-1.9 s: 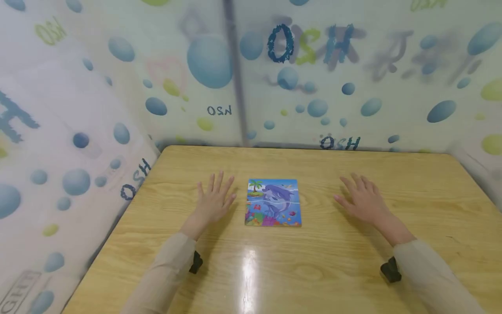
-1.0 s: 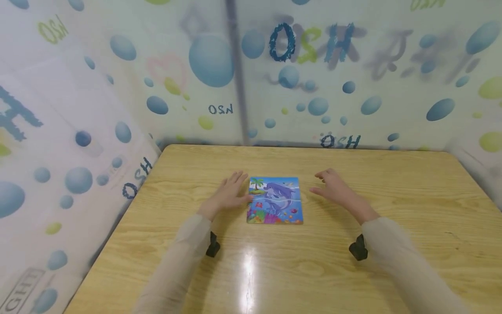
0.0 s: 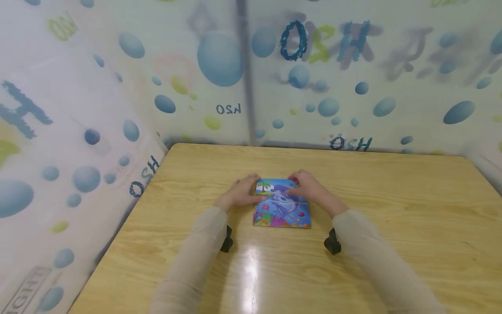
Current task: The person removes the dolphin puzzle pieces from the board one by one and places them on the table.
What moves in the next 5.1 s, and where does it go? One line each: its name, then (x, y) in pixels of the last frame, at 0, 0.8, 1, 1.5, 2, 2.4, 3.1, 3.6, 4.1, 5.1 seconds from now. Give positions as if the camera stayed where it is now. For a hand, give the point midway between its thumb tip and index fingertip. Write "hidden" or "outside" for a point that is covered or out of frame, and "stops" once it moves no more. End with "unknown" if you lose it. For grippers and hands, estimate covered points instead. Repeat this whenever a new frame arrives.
palm tree corner puzzle piece: (265, 187) (265, 187) (263, 184) (265, 185) (264, 185) (264, 185) (263, 184) (274, 179) (303, 177) (318, 187)
right hand: (283, 186) (265, 187) (263, 187) (264, 189) (264, 189) (264, 188) (263, 181) (273, 173) (302, 171) (315, 184)

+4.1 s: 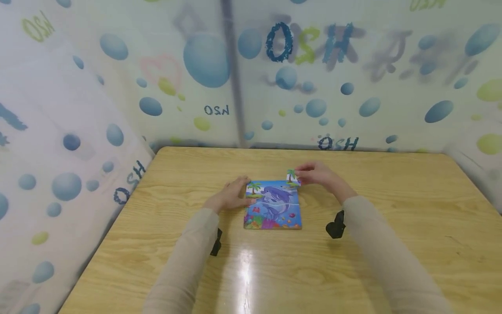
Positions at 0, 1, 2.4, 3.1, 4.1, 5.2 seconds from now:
palm tree corner puzzle piece: (293, 178) (309, 188) stops
right hand: (291, 172) (305, 184) (298, 177) (268, 186) (263, 191) (263, 190)

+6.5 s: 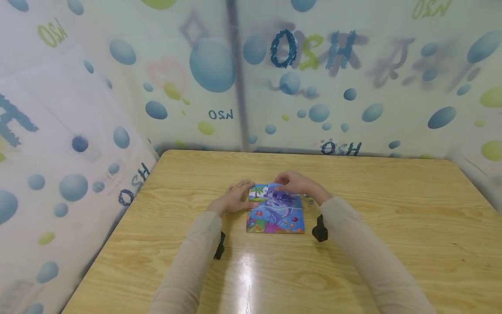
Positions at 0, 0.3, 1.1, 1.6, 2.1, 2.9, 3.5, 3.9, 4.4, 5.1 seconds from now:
dolphin head puzzle piece: (272, 189) (281, 188) (327, 189) (333, 193) stops
right hand: (270, 187) (278, 185) (321, 184) (328, 188) (328, 190) (323, 184) (292, 189) (280, 195) stops

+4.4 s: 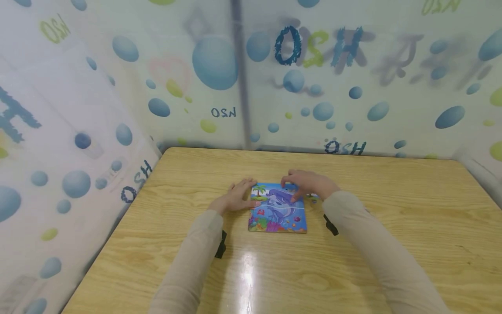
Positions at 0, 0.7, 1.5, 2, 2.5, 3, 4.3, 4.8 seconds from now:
blue sky corner puzzle piece: (293, 190) (291, 190) (295, 189) (327, 184) (358, 194) stops
right hand: (283, 196) (282, 194) (287, 186) (319, 181) (349, 189) (353, 191) (277, 196) (261, 206)

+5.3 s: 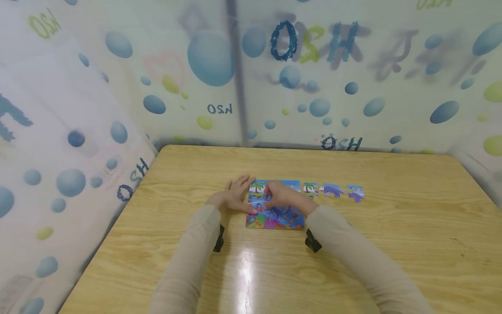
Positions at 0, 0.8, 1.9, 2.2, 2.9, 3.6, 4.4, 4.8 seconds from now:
blue puzzle piece with red fish: (260, 203) (272, 193) (315, 204) (315, 209) stops
dolphin belly puzzle piece: (275, 208) (275, 208) (275, 208) (275, 208) (275, 208) (275, 208) (273, 203) (273, 199)
right hand: (260, 202) (271, 188) (317, 198) (316, 203) (312, 197) (269, 198) stops

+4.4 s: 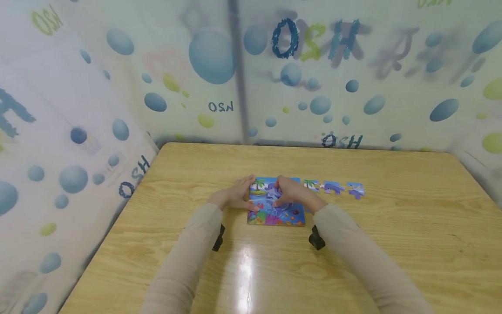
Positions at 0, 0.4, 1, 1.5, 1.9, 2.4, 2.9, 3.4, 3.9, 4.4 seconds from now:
dolphin belly puzzle piece: (275, 200) (274, 195) (278, 194) (315, 195) (335, 206) (339, 209) (337, 209) (336, 212) (336, 212) hidden
right hand: (270, 196) (268, 195) (274, 190) (307, 188) (329, 197) (335, 201) (335, 197) (302, 194) (283, 195) (283, 202)

